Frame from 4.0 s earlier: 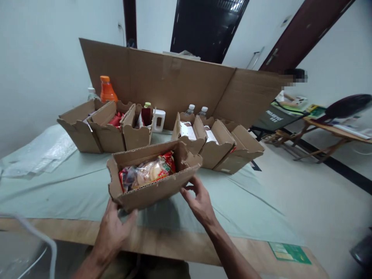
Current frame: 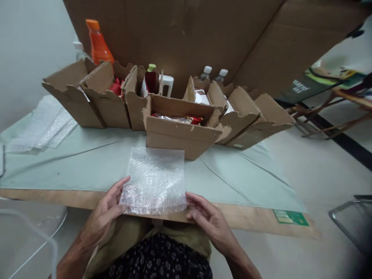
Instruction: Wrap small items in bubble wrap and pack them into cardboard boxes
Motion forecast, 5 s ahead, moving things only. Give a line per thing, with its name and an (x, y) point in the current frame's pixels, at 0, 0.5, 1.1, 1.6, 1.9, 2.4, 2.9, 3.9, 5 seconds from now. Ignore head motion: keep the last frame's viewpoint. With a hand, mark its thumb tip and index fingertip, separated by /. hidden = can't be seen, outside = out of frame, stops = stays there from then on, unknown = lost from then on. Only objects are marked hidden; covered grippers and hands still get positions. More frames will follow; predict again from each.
square bubble wrap sheet: (156, 181) (162, 185) (166, 183) (165, 203) (166, 201) (165, 187) (165, 185) (169, 196) (298, 109)
left hand: (128, 200)/(128, 177) (126, 205)/(135, 191) (141, 180)/(137, 174) (148, 172)/(150, 169) (147, 195)/(162, 181) (156, 207)/(159, 196) (155, 205)/(154, 185) (161, 199)/(167, 192) (166, 134)/(169, 107)
right hand: (190, 208)/(183, 192) (194, 197)/(185, 199) (187, 179)/(189, 169) (183, 221)/(179, 197) (180, 218)/(173, 209) (202, 210)/(193, 196) (171, 204)/(162, 199) (177, 212)/(176, 184) (311, 112)/(297, 104)

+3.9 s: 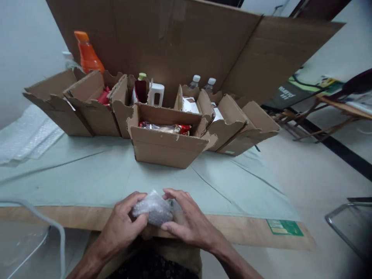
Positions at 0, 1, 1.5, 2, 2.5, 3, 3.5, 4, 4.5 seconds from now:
cardboard box with rice cracker packet: (167, 139) (167, 139) (169, 141) (167, 140) (167, 138) (165, 139) (127, 163) (147, 167) (144, 158)
square bubble wrap sheet: (153, 209) (272, 134) (200, 134) (184, 145) (181, 148) (192, 142) (166, 168) (175, 152) (168, 138)
left hand: (145, 212)/(153, 204) (150, 143)/(150, 117) (144, 151)/(148, 145) (146, 152)/(149, 145) (147, 152)/(149, 144) (147, 147)/(139, 132) (117, 187)/(103, 171) (134, 215)/(117, 193) (144, 214)/(134, 194)
right hand: (163, 226)/(162, 195) (285, 123)/(273, 114) (207, 126)/(202, 123) (190, 143)/(187, 147) (190, 148)/(183, 149) (193, 157)/(194, 148) (176, 183)/(174, 172) (181, 160)/(183, 141) (180, 137)/(180, 123)

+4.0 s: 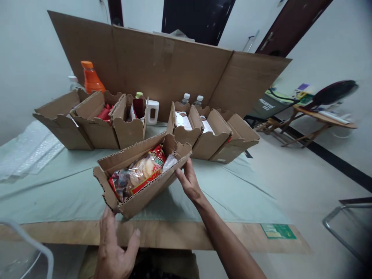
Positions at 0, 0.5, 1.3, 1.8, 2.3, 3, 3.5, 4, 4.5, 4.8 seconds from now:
cardboard box with rice cracker packet: (144, 177) (142, 167) (144, 160) (146, 160) (156, 159) (161, 131) (160, 127) stops
square bubble wrap sheet: (170, 162) (163, 150) (159, 143) (159, 142) (165, 142) (166, 119) (165, 115) stops
left hand: (133, 226)/(116, 204) (142, 224)/(133, 203) (147, 217)/(140, 195) (130, 193)/(105, 172) (144, 183)/(138, 167) (152, 148)/(144, 140) (155, 155)/(143, 140) (152, 156)/(147, 141) (128, 167)/(123, 155) (121, 166)/(115, 154)
right hand: (176, 169)/(176, 151) (173, 148)/(174, 135) (168, 148)/(167, 135) (168, 155)/(167, 147) (170, 159)/(170, 147) (172, 155)/(169, 153) (164, 160)/(163, 153) (158, 165)/(158, 154) (159, 161)/(156, 156) (133, 131)/(131, 114)

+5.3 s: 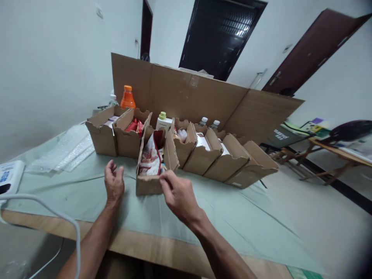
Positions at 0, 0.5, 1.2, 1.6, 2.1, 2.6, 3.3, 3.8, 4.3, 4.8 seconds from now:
cardboard box with white and maroon packet: (154, 163) (177, 207) (197, 168) stops
long bubble wrap strip: hidden hidden (64, 149) (64, 149) (66, 144) (64, 168) (149, 225) (146, 217) (145, 210) (147, 201)
left hand: (122, 165)/(114, 159) (131, 211)/(135, 198) (147, 198)/(146, 187) (127, 200)/(131, 190) (127, 202)/(129, 188) (82, 191)/(103, 181) (128, 206)/(126, 195) (138, 182)/(127, 165) (112, 254)/(127, 218) (132, 222)/(133, 200)
right hand: (163, 179)/(159, 183) (214, 252)/(214, 216) (208, 220)/(204, 215) (133, 186)/(125, 188) (61, 151)/(60, 156) (88, 164)/(93, 170) (204, 239)/(193, 219) (173, 264)/(161, 255) (157, 246)/(147, 244) (156, 243)/(151, 226)

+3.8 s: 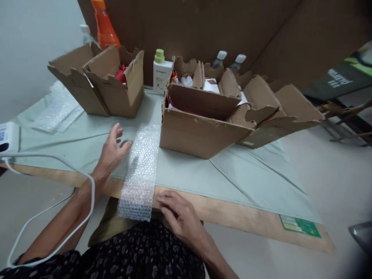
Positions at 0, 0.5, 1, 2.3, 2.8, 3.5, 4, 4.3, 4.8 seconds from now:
cardboard box with white and maroon packet: (201, 122) (201, 122) (201, 122) (201, 122) (201, 122) (201, 122) (201, 122) (202, 130) (199, 128)
long bubble wrap strip: (141, 172) (138, 166) (142, 158) (142, 160) (143, 165) (160, 175) (251, 97) (194, 106) (193, 117)
left hand: (130, 140)/(118, 123) (107, 198)/(117, 172) (129, 175)/(128, 157) (130, 166)/(131, 157) (134, 163)/(135, 154) (155, 175)/(154, 171) (182, 122)/(185, 107) (181, 122)/(184, 114) (183, 120)/(184, 110)
right hand: (165, 208)/(153, 201) (149, 195)/(138, 193) (149, 192)/(144, 179) (145, 179)/(141, 169) (148, 176)/(145, 162) (165, 188)/(163, 173) (269, 103)/(268, 86) (211, 101)/(202, 102) (204, 111)/(206, 117)

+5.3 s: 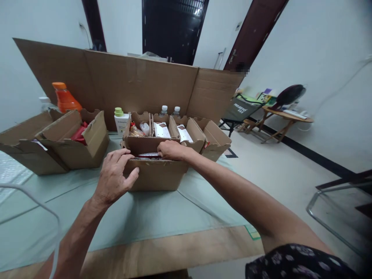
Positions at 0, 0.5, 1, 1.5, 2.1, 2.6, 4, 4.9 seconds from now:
cardboard box with white and maroon packet: (155, 164) (155, 166) (112, 200) (123, 196) (76, 179) (79, 177) (110, 138) (106, 134)
cardboard box with red snack bag: (76, 139) (76, 139) (76, 139) (76, 139) (76, 139) (76, 139) (76, 139) (63, 152)
long bubble wrap strip: (149, 154) (152, 153) (115, 182) (116, 182) (78, 170) (79, 168) (108, 130) (107, 130)
left hand: (136, 166)/(135, 158) (130, 181)/(118, 161) (87, 226)/(80, 209) (97, 238)/(85, 216) (93, 228)/(61, 211) (101, 223)/(72, 208) (119, 176)/(115, 160) (32, 204)/(12, 199)
right hand: (160, 153)/(160, 155) (186, 176)/(186, 167) (148, 213)/(148, 194) (149, 207)/(151, 190) (115, 157)/(122, 146) (115, 168)/(117, 154) (131, 162)/(125, 165) (68, 160)/(59, 163)

